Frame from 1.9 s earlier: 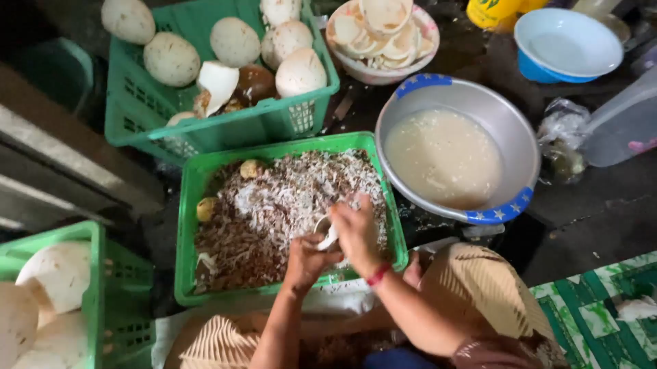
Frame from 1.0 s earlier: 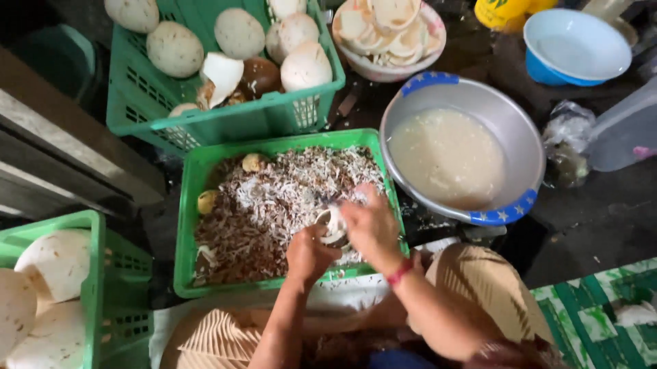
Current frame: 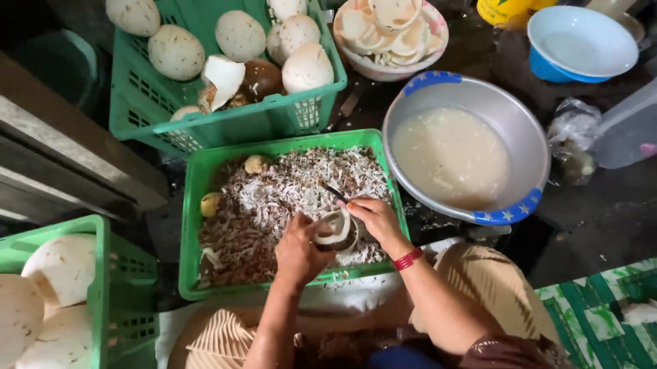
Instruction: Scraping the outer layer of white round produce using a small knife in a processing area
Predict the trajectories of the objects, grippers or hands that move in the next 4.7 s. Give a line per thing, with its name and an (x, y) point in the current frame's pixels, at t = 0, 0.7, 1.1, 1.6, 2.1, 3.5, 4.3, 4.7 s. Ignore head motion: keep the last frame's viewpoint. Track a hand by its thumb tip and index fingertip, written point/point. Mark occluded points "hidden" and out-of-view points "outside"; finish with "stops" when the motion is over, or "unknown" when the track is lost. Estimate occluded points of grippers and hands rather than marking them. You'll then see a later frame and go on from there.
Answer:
small black peeling knife: (335, 193) (338, 193) (308, 214) (324, 199) (312, 212) (317, 204) (327, 200) (321, 206)
left hand: (332, 254)/(327, 233) (341, 251)/(333, 232) (334, 246)/(331, 236) (342, 251)/(336, 234) (342, 244)/(332, 234) (337, 248)/(331, 236) (347, 260)/(330, 239) (340, 256)/(331, 247)
right hand: (345, 207)/(342, 204) (346, 206)/(347, 203) (321, 223)/(323, 219) (333, 212)/(335, 214) (324, 219)/(326, 220) (324, 211)/(326, 215) (335, 212)/(338, 214) (336, 214)/(338, 223)

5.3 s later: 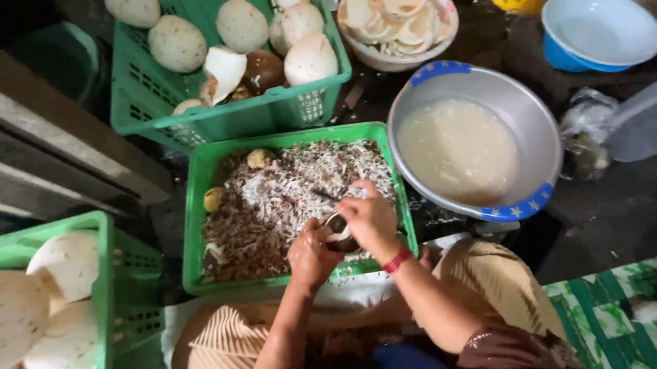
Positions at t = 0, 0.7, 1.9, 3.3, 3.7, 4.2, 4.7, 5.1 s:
small black peeling knife: (326, 196) (313, 221) (340, 186) (308, 219) (324, 200) (309, 214) (318, 208) (326, 196)
left hand: (339, 250)/(333, 240) (332, 243)/(325, 242) (357, 250)/(330, 228) (345, 245)/(330, 242) (353, 254)/(334, 241) (339, 246)/(323, 233) (348, 248)/(336, 234) (354, 250)/(344, 231)
right hand: (341, 206)/(343, 212) (324, 230)/(332, 233) (349, 201)/(345, 202) (319, 229)/(322, 223) (332, 211)/(334, 211) (318, 226)/(322, 225) (328, 218)/(332, 224) (341, 210)/(342, 207)

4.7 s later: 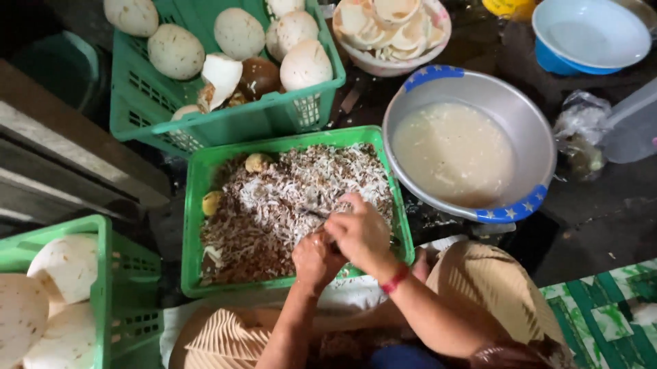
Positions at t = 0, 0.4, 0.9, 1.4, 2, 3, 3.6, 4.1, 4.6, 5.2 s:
small black peeling knife: (317, 214) (325, 202) (341, 190) (361, 178) (360, 187) hidden (267, 234) (264, 237) (264, 227) (291, 194)
brown-skinned coconut piece: (331, 240) (345, 237) (339, 231) (338, 214) (339, 221) (313, 226) (298, 228) (304, 231) (303, 227) (315, 243)
left hand: (347, 254)/(335, 240) (353, 256)/(343, 237) (355, 254)/(337, 232) (343, 229)/(320, 202) (344, 231)/(335, 209) (288, 212)/(295, 199) (282, 221)/(287, 212) (302, 224)/(309, 231) (291, 226)/(295, 222) (297, 217)/(306, 218)
right hand: (327, 224)/(331, 229) (340, 216)/(341, 213) (347, 201)/(357, 201) (349, 196)/(354, 191) (357, 191)/(356, 194) (349, 196)/(346, 191) (276, 240)/(279, 234) (277, 242)/(280, 234) (282, 230)/(284, 230) (297, 205)/(301, 214)

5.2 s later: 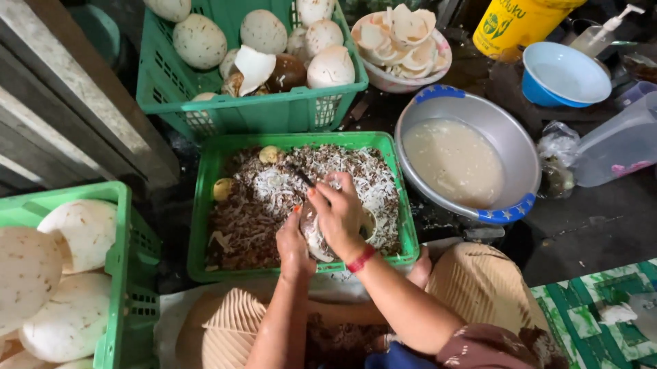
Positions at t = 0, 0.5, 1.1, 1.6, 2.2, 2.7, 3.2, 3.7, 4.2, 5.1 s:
small black peeling knife: (303, 177) (319, 190) (358, 185) (354, 169) (349, 184) (322, 197) (367, 172) (342, 178) (350, 176) (345, 190)
brown-skinned coconut piece: (315, 232) (325, 238) (344, 211) (353, 209) (346, 218) (335, 221) (347, 211) (343, 217) stops
left hand: (301, 205)/(307, 209) (308, 208)/(320, 220) (349, 223)/(338, 198) (355, 217)/(345, 195) (337, 228)/(334, 204) (342, 231)/(336, 216) (338, 228)/(324, 193) (347, 222)/(335, 205) (342, 232)/(337, 206) (338, 223)/(336, 206)
right hand: (308, 188)/(310, 199) (318, 192)/(322, 197) (350, 203)/(347, 190) (357, 181)/(359, 186) (356, 198)/(349, 197) (333, 208)/(334, 206) (367, 183)/(363, 185) (346, 190)/(345, 191) (351, 185)/(354, 192) (353, 199)/(350, 204)

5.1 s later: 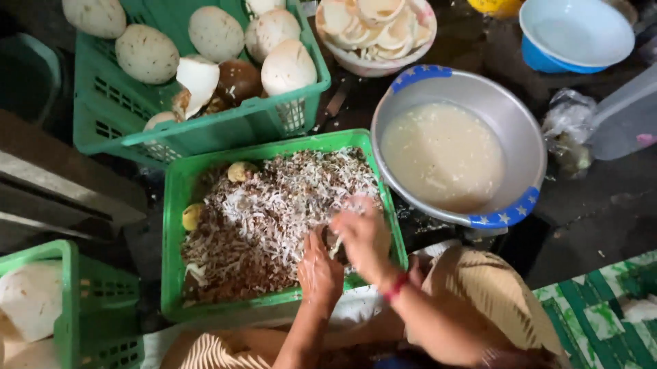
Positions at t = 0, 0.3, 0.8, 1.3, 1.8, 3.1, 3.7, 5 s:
small black peeling knife: (326, 212) (309, 228) (316, 212) (356, 197) (307, 206) hidden (251, 271) (273, 205)
brown-skinned coconut piece: (333, 241) (332, 242) (331, 245) (322, 240) (316, 238) (290, 230) (297, 243) (308, 258)
left hand: (325, 246)/(322, 227) (330, 248)/(326, 227) (328, 256)/(325, 230) (328, 263)/(312, 229) (323, 259)/(307, 227) (283, 225)/(290, 220) (291, 243)/(299, 236) (286, 228)/(300, 228)
right hand: (336, 222)/(334, 226) (320, 238)/(324, 238) (329, 226)/(330, 230) (354, 205)/(351, 205) (316, 223)/(314, 216) (283, 270)/(285, 265) (269, 272)/(267, 260) (285, 214)/(290, 221)

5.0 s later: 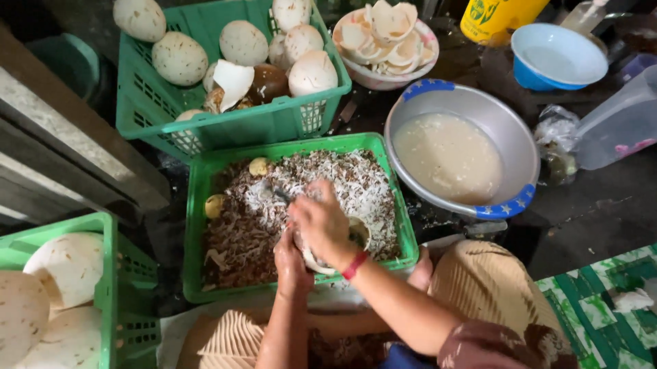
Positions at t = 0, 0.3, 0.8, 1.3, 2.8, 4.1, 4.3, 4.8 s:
small black peeling knife: (282, 196) (273, 211) (273, 225) (248, 248) (261, 238) (243, 217) (240, 213) (239, 213)
brown-skinned coconut piece: (311, 249) (307, 250) (298, 221) (286, 237) (290, 237) (287, 232) (272, 209) (270, 217)
left hand: (291, 220)/(304, 221) (290, 227)/(303, 228) (285, 229)/(308, 226) (291, 222)/(303, 225) (285, 214)/(300, 220) (273, 198)/(284, 205) (263, 203)/(272, 212) (256, 198)/(267, 206)
right hand: (292, 204)/(297, 212) (287, 221)/(291, 220) (282, 231)/(288, 233) (270, 253)/(273, 250) (275, 246)/(276, 241) (283, 184)/(277, 195) (257, 226)/(261, 225) (251, 223)/(259, 229)

